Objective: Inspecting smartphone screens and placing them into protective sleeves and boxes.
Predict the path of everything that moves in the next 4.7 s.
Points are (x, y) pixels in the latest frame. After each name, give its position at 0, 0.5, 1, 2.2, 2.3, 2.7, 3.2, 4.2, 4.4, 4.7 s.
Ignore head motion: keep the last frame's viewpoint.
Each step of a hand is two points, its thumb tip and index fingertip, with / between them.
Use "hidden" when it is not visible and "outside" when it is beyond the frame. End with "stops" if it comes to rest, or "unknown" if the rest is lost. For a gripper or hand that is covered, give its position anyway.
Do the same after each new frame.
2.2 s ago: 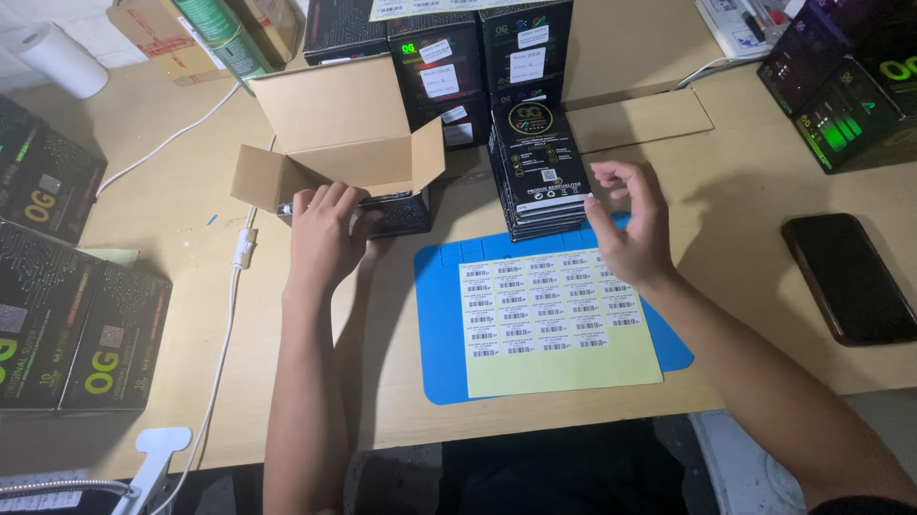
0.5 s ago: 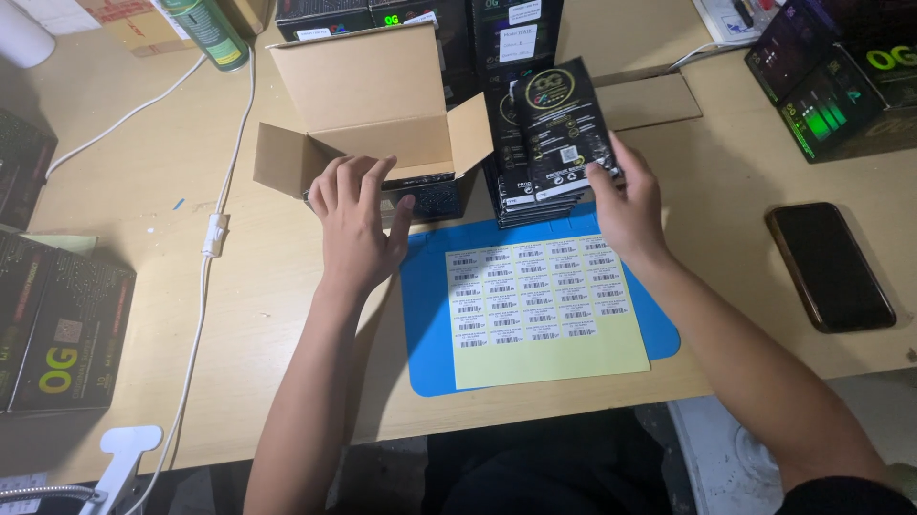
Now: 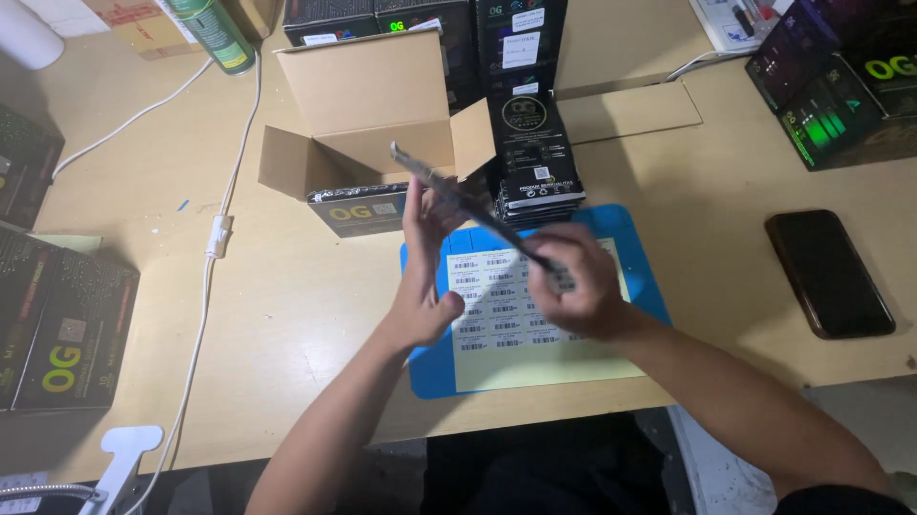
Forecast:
black OG protective sleeve: (480, 215) (473, 262) (470, 270) (419, 294) stops
smartphone screen with flex cable: hidden hidden (537, 233) (514, 228) (522, 239) (540, 192) (528, 197) (570, 178) (614, 137) (617, 129)
left hand: (454, 309)/(420, 173) (499, 291)/(463, 209) (501, 311)/(487, 219) (501, 286)/(493, 255) (525, 300)/(521, 262) (531, 294)/(544, 289) (508, 293)/(548, 306) (521, 286)/(527, 272) (524, 283)/(542, 268) (533, 301)/(534, 256)
right hand: (535, 266)/(536, 248) (565, 288)/(545, 247) (536, 253)/(545, 271) (525, 274)/(530, 284) (528, 276)/(533, 288) (538, 262)/(543, 285) (541, 262)/(551, 291) (558, 253)/(567, 281) (600, 207)/(588, 229) (610, 186)/(598, 206)

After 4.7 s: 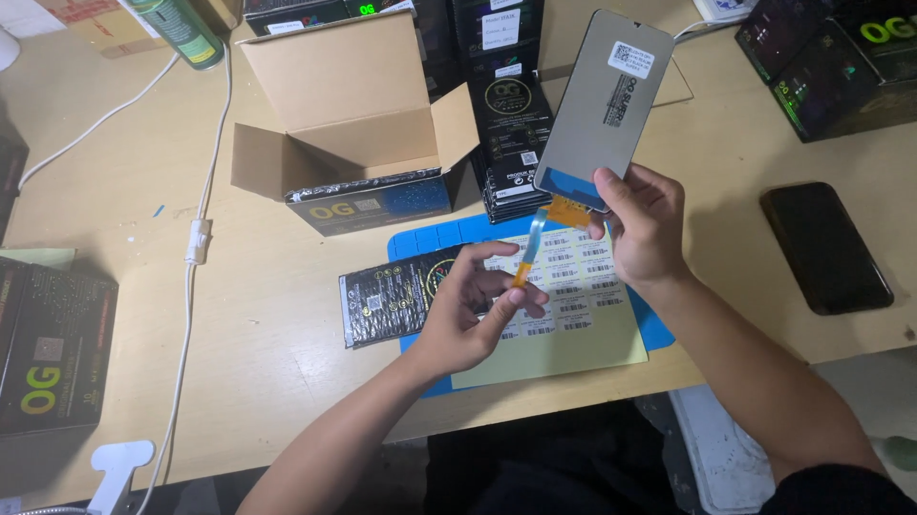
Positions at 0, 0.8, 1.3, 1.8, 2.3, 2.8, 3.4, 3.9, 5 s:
smartphone screen with flex cable: (603, 112) (563, 139) (539, 164) (523, 178) (500, 209) (490, 268) (482, 291) (505, 274) (487, 203)
left hand: (523, 297)/(522, 250) (549, 359)/(554, 347) (546, 345)/(547, 326) (541, 328)/(545, 318) (522, 298)/(539, 298) (523, 354)/(528, 351) (529, 351)/(511, 314) (519, 333)/(518, 326) (450, 233)/(456, 228)
right hand: (599, 172)/(587, 193) (565, 196)/(560, 225) (544, 218)/(552, 253) (529, 237)/(544, 271) (524, 261)/(527, 292) (519, 305)/(524, 333) (522, 294)/(508, 339) (533, 315)/(533, 338) (573, 174)/(574, 188)

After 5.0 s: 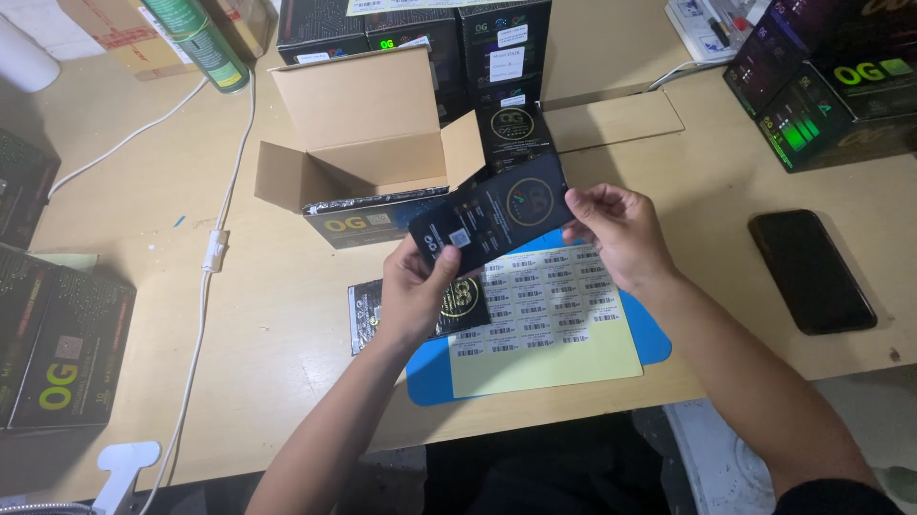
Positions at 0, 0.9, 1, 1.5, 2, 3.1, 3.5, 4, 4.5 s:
smartphone screen with flex cable: (491, 216) (464, 198) (466, 201) (447, 237) (448, 221) (491, 274) (500, 267) (494, 228) (500, 217)
left hand: (457, 242)/(461, 238) (409, 266)/(411, 239) (416, 273)/(421, 242) (391, 283)/(402, 245) (405, 284)/(408, 210) (430, 229)/(467, 242) (437, 261)/(459, 264) (430, 232)/(449, 236) (445, 226)/(474, 207)
right hand: (571, 192)/(572, 205) (557, 287)/(560, 285) (564, 255)/(570, 247) (534, 301)/(543, 287) (534, 263)/(544, 260) (571, 228)/(571, 246) (574, 215)/(574, 234) (564, 205)/(569, 214) (506, 280)/(483, 256)

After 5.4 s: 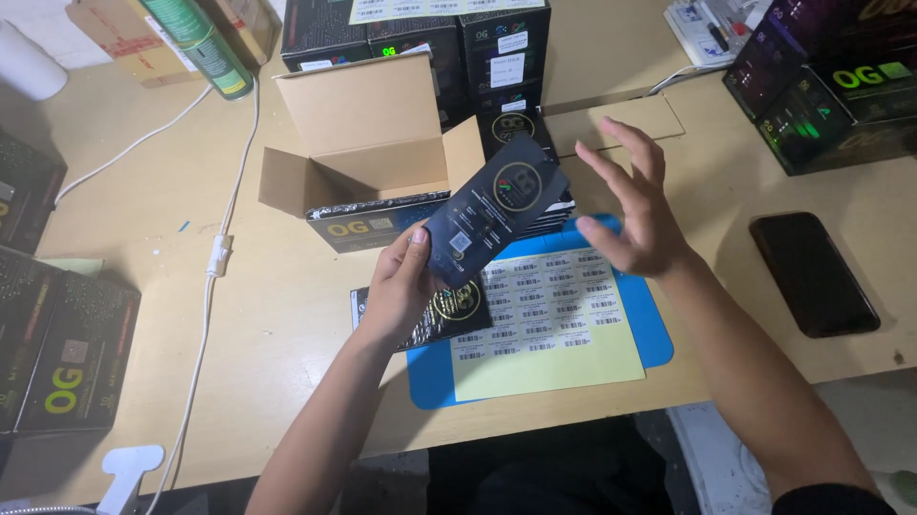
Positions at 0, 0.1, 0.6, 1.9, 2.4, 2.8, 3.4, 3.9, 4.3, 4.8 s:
smartphone screen with flex cable: (493, 210) (499, 221) (529, 276) (510, 295) (508, 296) (510, 311) (511, 314) (529, 283) (527, 288) (516, 285)
left hand: (422, 231)/(454, 213) (427, 234)/(458, 218) (485, 282)/(504, 282) (496, 291)/(500, 319) (511, 298)/(504, 303) (483, 295)/(494, 327) (492, 290)/(506, 324) (505, 297)/(496, 322) (503, 294)/(510, 318) (498, 287)/(500, 311)
right hand: (582, 215)/(571, 153) (571, 220)/(565, 178) (573, 250)/(585, 240) (520, 276)/(511, 278) (526, 278)/(521, 291) (518, 282)/(508, 294) (527, 286)/(514, 298) (544, 256)/(523, 257) (545, 257)/(523, 254) (555, 242)/(537, 261)

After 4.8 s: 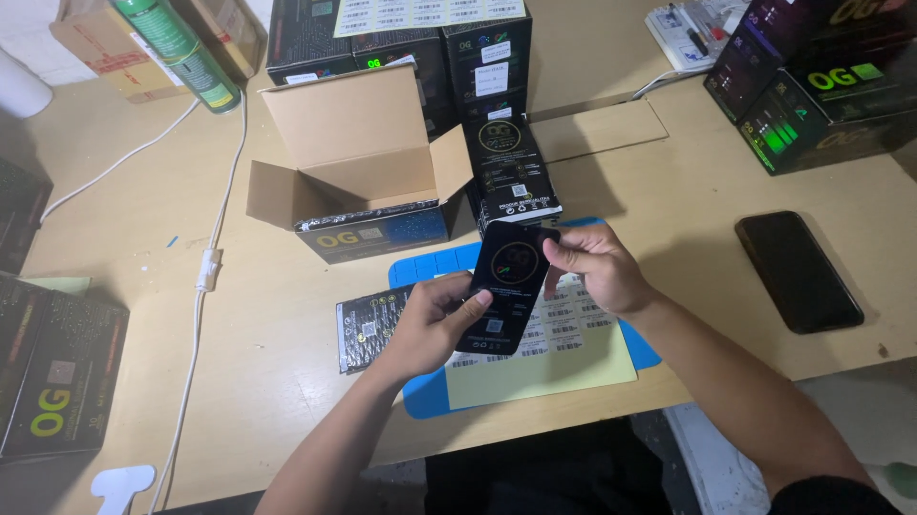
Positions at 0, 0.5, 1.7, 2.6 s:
smartphone screen with flex cable: (506, 288) (505, 292) (515, 300) (516, 312)
left hand: (487, 290)/(490, 314) (485, 291)/(488, 318) (502, 297)/(494, 328) (490, 288)/(534, 323)
right hand: (544, 244)/(526, 263) (541, 251)/(527, 275) (546, 239)/(556, 276) (528, 286)/(545, 280)

